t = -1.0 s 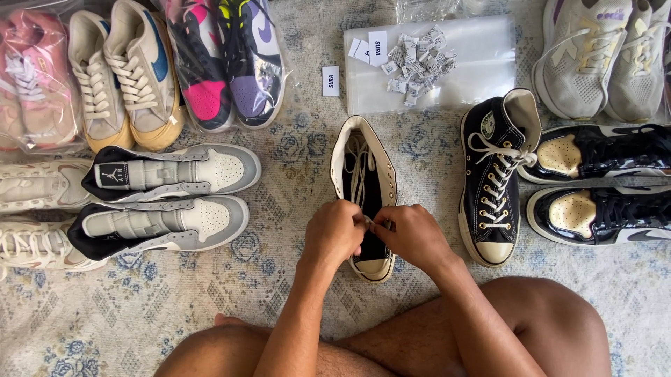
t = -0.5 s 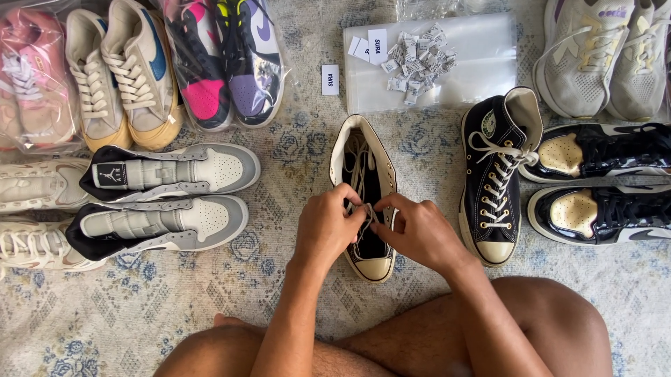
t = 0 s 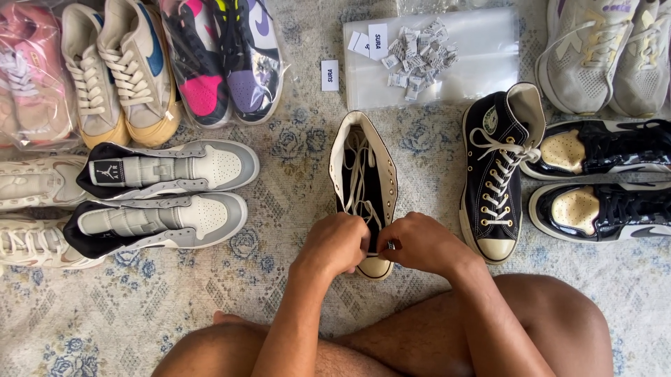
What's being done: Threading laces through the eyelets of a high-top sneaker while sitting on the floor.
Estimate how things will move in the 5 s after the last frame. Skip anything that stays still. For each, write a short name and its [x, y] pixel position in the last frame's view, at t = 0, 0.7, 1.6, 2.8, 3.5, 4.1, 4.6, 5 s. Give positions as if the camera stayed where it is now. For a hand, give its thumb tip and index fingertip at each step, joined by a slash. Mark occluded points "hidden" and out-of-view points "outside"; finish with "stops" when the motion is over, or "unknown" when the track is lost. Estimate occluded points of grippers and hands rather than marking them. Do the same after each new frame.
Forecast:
left hand: [356, 255]/[356, 260] [361, 232]/[352, 235] [352, 242]/[359, 242] [360, 217]/[363, 222] [357, 215]/[362, 218] [364, 215]/[366, 212] [355, 214]/[357, 212] [359, 210]/[359, 207]
right hand: [385, 254]/[379, 253] [383, 229]/[385, 230] [388, 239]/[381, 244] [379, 227]/[387, 227] [376, 223]/[384, 218] [375, 216]/[382, 212] [371, 218]/[379, 216] [374, 215]/[373, 214]

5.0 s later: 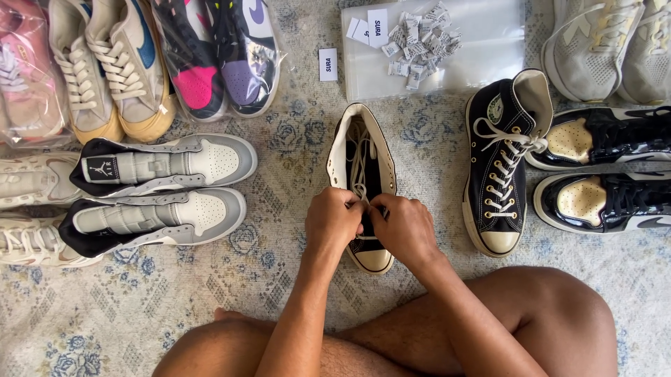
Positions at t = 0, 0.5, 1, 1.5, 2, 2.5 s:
white shoelace: [360, 186] [365, 198] [376, 217] [376, 223] [380, 221] [344, 223]
left hand: [358, 207]/[358, 204] [360, 199]/[369, 202] [379, 227]/[382, 221] [375, 243]/[376, 235] [357, 225]/[359, 223] [259, 210]/[266, 208]
right hand: [373, 213]/[372, 211] [376, 207]/[373, 209] [381, 238]/[379, 232] [377, 246]/[378, 238] [406, 236]/[401, 236] [502, 195]/[496, 206]

